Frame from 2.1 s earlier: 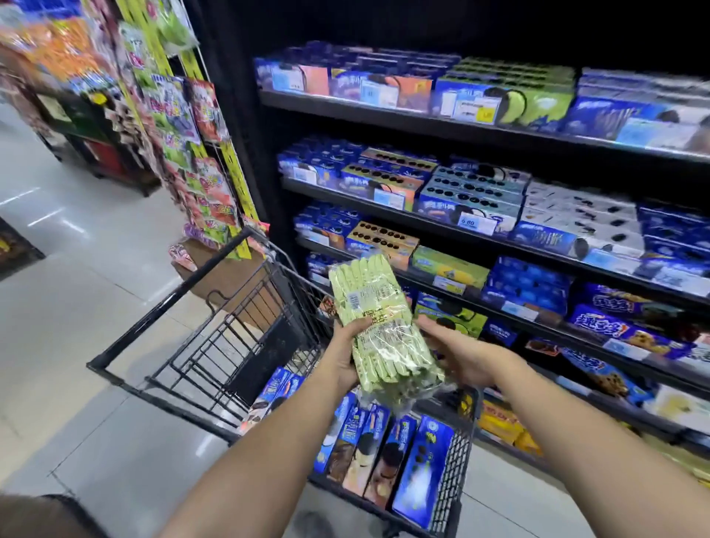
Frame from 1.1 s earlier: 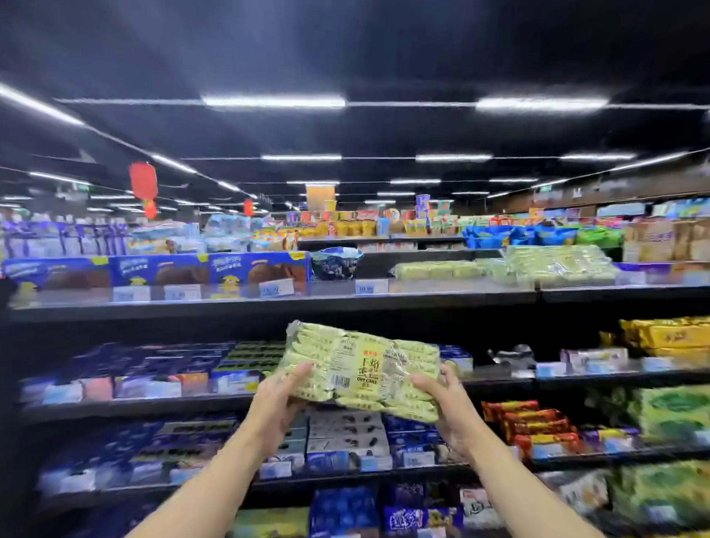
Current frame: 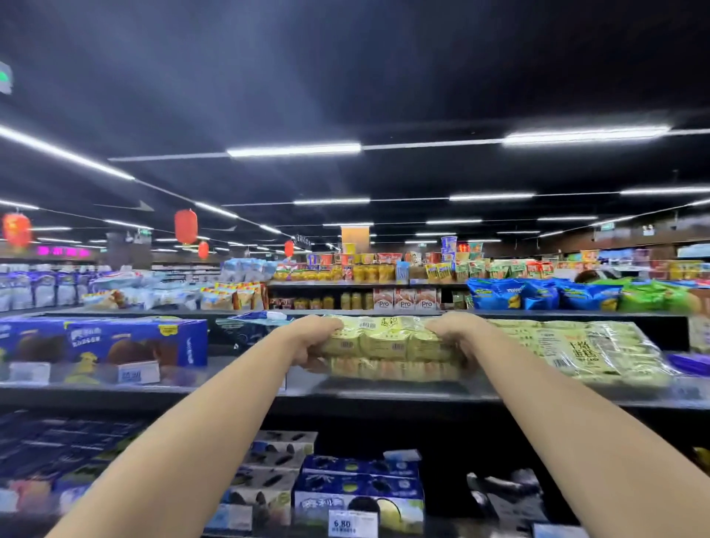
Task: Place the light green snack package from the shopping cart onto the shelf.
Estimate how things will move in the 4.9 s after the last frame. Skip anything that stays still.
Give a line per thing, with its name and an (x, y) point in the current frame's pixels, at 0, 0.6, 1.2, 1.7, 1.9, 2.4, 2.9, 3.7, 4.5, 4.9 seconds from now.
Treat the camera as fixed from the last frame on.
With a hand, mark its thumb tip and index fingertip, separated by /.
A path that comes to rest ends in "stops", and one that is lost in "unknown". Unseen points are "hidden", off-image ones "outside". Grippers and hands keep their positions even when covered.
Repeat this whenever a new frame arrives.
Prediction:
light green snack package: (385, 336) (392, 333) (414, 345) stops
left hand: (342, 326)/(341, 338) (356, 321)/(343, 334) (374, 353)/(345, 345) (296, 457)/(301, 438) outside outside outside unknown
right hand: (429, 324)/(434, 333) (447, 325)/(443, 327) (438, 364)/(448, 342) (346, 462)/(349, 444) outside outside outside outside outside outside

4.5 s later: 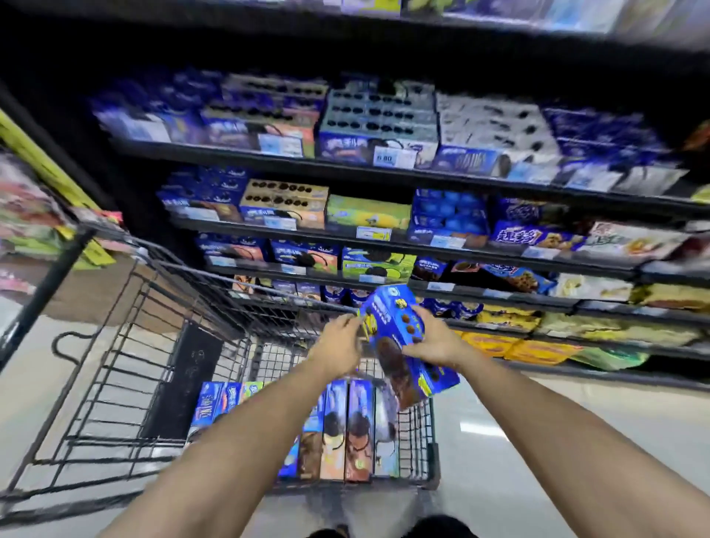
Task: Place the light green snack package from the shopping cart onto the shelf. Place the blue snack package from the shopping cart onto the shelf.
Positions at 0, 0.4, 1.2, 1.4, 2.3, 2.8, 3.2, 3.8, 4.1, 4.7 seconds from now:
large blue Oreo box with a Minion picture: (406, 344) (443, 268) outside outside outside outside outside stops
left hand: (354, 343)/(360, 315) (401, 259)/(411, 197) outside unknown
right hand: (402, 354)/(414, 310) (475, 268)/(445, 207) outside unknown

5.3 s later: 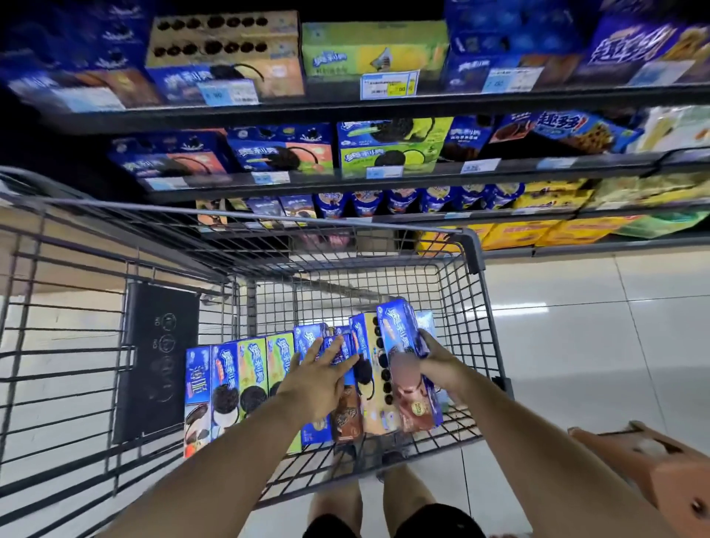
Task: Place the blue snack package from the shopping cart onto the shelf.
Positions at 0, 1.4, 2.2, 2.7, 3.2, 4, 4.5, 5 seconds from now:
blue and reddish-brown Oreo box: (408, 364) outside (87, 84) (75, 59) (92, 62) (78, 56) stops
left hand: (341, 375)/(355, 350) outside (36, 126)/(21, 96) (67, 124)/(33, 67) (60, 116)/(31, 63) (238, 193)/(246, 187) (315, 335)/(317, 325) (351, 341)/(356, 322)
right hand: (396, 368)/(410, 333) outside (96, 133)/(66, 55) (96, 76)/(71, 3) (133, 64)/(152, 55) (284, 193)/(289, 192) (343, 361)/(368, 316) (379, 357)/(388, 350)

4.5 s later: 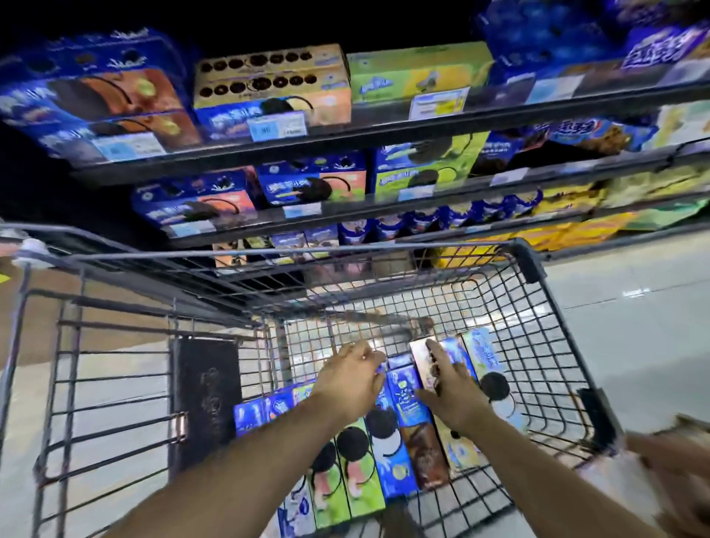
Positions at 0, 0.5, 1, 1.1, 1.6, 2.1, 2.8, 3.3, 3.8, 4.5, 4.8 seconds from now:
blue and peach Oreo box with a yellow side: (446, 405) (455, 408) (450, 412) (447, 415) (465, 382) (409, 279) (293, 149) (279, 91) (273, 65) (266, 67) (260, 73)
left hand: (383, 368)/(380, 358) (420, 370)/(418, 348) (398, 355)/(413, 343) (395, 356)/(414, 347) (442, 317)/(425, 306) (360, 225)/(347, 235) (209, 112)/(215, 100) (233, 121)/(238, 122) (242, 93)/(258, 105) (226, 100)/(234, 102) (258, 108)/(263, 107)
right hand: (414, 393)/(430, 340) (446, 383)/(450, 374) (427, 378)/(438, 362) (427, 384)/(438, 363) (441, 367)/(428, 353) (458, 288)/(438, 324) (368, 229)/(393, 133) (341, 158)/(344, 70) (330, 101)/(309, 15) (333, 75)/(345, 17) (352, 95)/(364, 72)

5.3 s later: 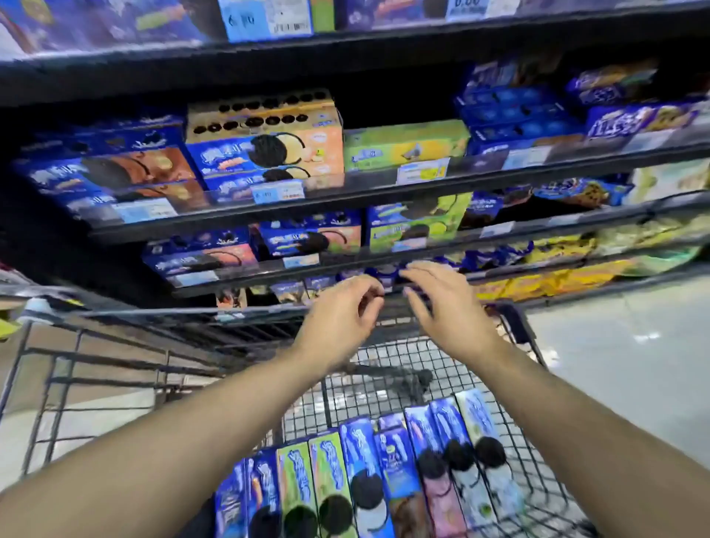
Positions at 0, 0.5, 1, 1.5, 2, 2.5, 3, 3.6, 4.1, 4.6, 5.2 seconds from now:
blue and brown Oreo Thins box: (402, 479) (402, 479) (403, 490) (402, 495) (427, 478) (595, 348) (621, 225) (586, 126) (541, 108) stops
left hand: (379, 299)/(382, 294) (365, 459)/(370, 410) (356, 465)/(372, 409) (354, 466)/(370, 410) (376, 428)/(378, 400) (540, 308)/(498, 311) (552, 224)/(518, 211) (531, 156)/(514, 124) (497, 126)/(481, 155) (488, 151)/(471, 142) (375, 349)/(373, 346)
right hand: (409, 294)/(404, 275) (390, 455)/(406, 434) (382, 457)/(404, 441) (374, 458)/(398, 421) (416, 491)/(412, 447) (596, 341)/(559, 337) (673, 255)/(629, 234) (628, 141)/(620, 104) (572, 118)/(584, 70) (589, 137)/(599, 114) (432, 345)/(428, 343)

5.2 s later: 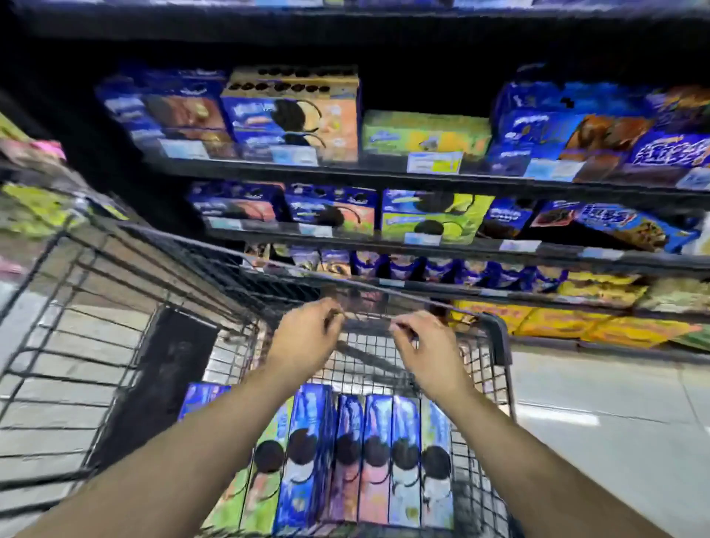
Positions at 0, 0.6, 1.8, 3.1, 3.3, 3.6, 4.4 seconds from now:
blue Oreo box with a white cream cookie picture: (303, 455) (302, 453) (366, 389) outside outside outside outside
left hand: (339, 317)/(341, 316) (274, 439)/(273, 380) (336, 293)/(342, 305) outside outside outside (77, 14)/(95, 7)
right hand: (393, 329)/(391, 327) (297, 395)/(325, 378) (352, 399)/(340, 359) outside outside outside outside

